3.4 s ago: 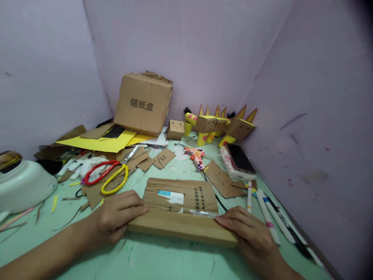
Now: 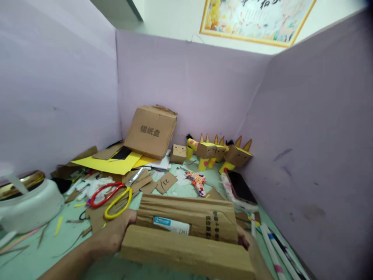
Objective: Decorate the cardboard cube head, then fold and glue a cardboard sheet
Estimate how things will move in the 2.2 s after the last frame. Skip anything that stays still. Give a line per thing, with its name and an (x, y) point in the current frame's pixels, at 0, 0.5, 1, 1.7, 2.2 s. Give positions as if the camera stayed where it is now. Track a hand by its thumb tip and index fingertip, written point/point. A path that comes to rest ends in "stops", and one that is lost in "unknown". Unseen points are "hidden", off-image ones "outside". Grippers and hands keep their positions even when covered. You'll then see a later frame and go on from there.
creased cardboard sheet with shipping labels: (186, 236) (176, 242) (178, 244) (181, 248) (180, 251)
right hand: (217, 240)/(216, 239) (213, 240)/(211, 232) (224, 241)/(225, 223) outside outside

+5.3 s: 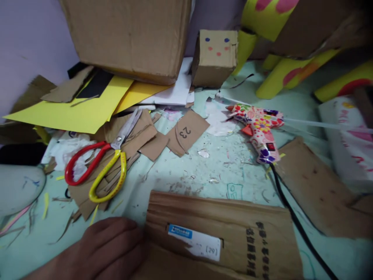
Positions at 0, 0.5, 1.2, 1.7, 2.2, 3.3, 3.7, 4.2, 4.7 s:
creased cardboard sheet with shipping labels: hidden (220, 247) (201, 199) (196, 165) (198, 166) (199, 174) (205, 179) (210, 178) (203, 165)

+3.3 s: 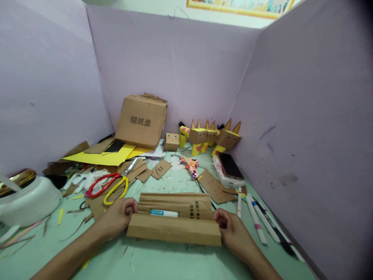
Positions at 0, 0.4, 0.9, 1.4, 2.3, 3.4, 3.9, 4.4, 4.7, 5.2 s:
creased cardboard sheet with shipping labels: (174, 220) (180, 221) (183, 219) (177, 208) (177, 209) (176, 262) (177, 267) (173, 267) (173, 249) (164, 229)
clear tape strip with red print: hidden hidden hidden hidden hidden (206, 253) (206, 253) (204, 254) (201, 231) (174, 207)
left hand: (137, 218)/(134, 216) (137, 211)/(126, 213) (143, 211)/(137, 199) unknown
right hand: (214, 227)/(215, 226) (215, 226)/(214, 223) (212, 232)/(227, 225) (211, 220)/(220, 207) (213, 227)/(221, 219) unknown

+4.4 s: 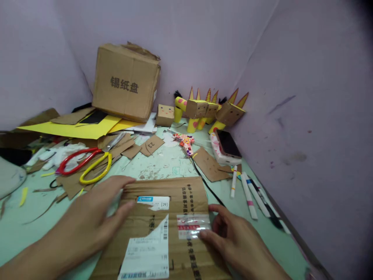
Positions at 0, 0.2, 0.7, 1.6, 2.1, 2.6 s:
creased cardboard sheet with shipping labels: (163, 231) (163, 217) (155, 202) (153, 178) (150, 181) (148, 182)
clear tape strip with red print: (193, 226) (191, 207) (162, 186) (180, 161) (178, 167) hidden
left hand: (123, 208)/(127, 187) (141, 188)/(142, 172) (163, 166)/(164, 133) (127, 143)/(140, 147) (117, 159)/(133, 154) unknown
right hand: (205, 228)/(204, 213) (198, 208)/(202, 202) (170, 173)/(171, 153) (184, 161)/(189, 147) (185, 161)/(183, 168) (187, 162)/(185, 170)

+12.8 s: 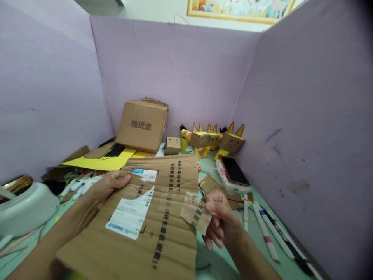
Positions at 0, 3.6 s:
creased cardboard sheet with shipping labels: (146, 214) (144, 168)
clear tape strip with red print: (196, 212) (173, 236)
left hand: (136, 179)/(138, 180) (119, 167)/(121, 160)
right hand: (206, 203)/(217, 225) (174, 221)/(179, 236)

